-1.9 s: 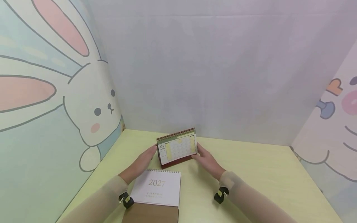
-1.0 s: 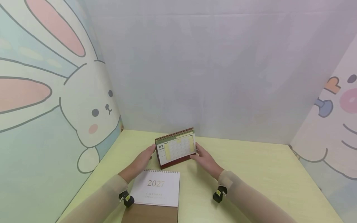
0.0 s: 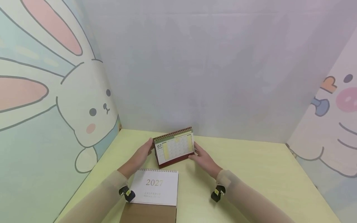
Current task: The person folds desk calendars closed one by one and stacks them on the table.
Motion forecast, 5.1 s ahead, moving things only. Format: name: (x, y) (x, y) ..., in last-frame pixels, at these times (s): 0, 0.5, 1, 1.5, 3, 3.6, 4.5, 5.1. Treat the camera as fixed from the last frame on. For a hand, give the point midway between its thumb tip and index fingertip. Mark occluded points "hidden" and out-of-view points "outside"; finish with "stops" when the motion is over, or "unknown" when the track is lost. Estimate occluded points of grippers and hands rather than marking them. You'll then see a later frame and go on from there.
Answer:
left hand: (154, 140) (152, 133) (152, 131) (153, 130) (154, 131) (155, 133) (154, 135) (154, 138)

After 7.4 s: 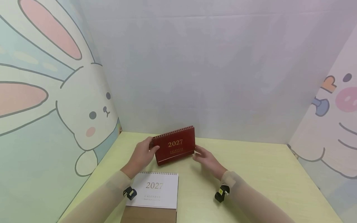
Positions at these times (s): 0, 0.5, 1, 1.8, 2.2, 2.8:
red desk calendar: (175, 146) (175, 143) (174, 142) (180, 147) (183, 151) (191, 158)
left hand: (157, 145) (157, 142) (154, 139) (159, 137) (162, 139) (170, 144)
right hand: (194, 152) (194, 151) (196, 151) (204, 159) (207, 164) (217, 174)

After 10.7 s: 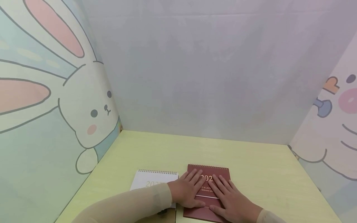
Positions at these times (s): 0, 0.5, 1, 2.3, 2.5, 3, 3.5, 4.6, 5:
red desk calendar: (209, 191) (209, 192) (209, 192) (210, 191) (210, 189) (210, 188) (211, 187) (205, 184) (201, 184)
left hand: (208, 194) (208, 192) (192, 180) (190, 185) (191, 181) (193, 180) (194, 177) (187, 175) (182, 175)
right hand: (210, 198) (210, 196) (234, 180) (229, 188) (229, 186) (231, 183) (233, 180) (226, 177) (222, 177)

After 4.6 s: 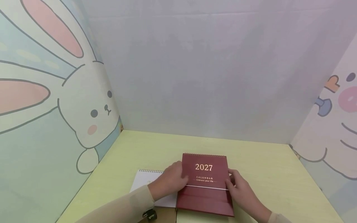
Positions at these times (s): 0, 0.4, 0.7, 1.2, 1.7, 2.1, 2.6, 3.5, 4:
red desk calendar: (205, 183) (201, 184) (198, 185) (193, 186) (186, 187) (182, 188) (176, 188) (165, 190) (163, 192)
left hand: (187, 175) (182, 175) (179, 176) (175, 176) (169, 175) (163, 177) (158, 177) (149, 178) (148, 180)
right hand: (227, 176) (222, 176) (219, 178) (214, 179) (207, 181) (202, 182) (196, 182) (185, 186) (182, 190)

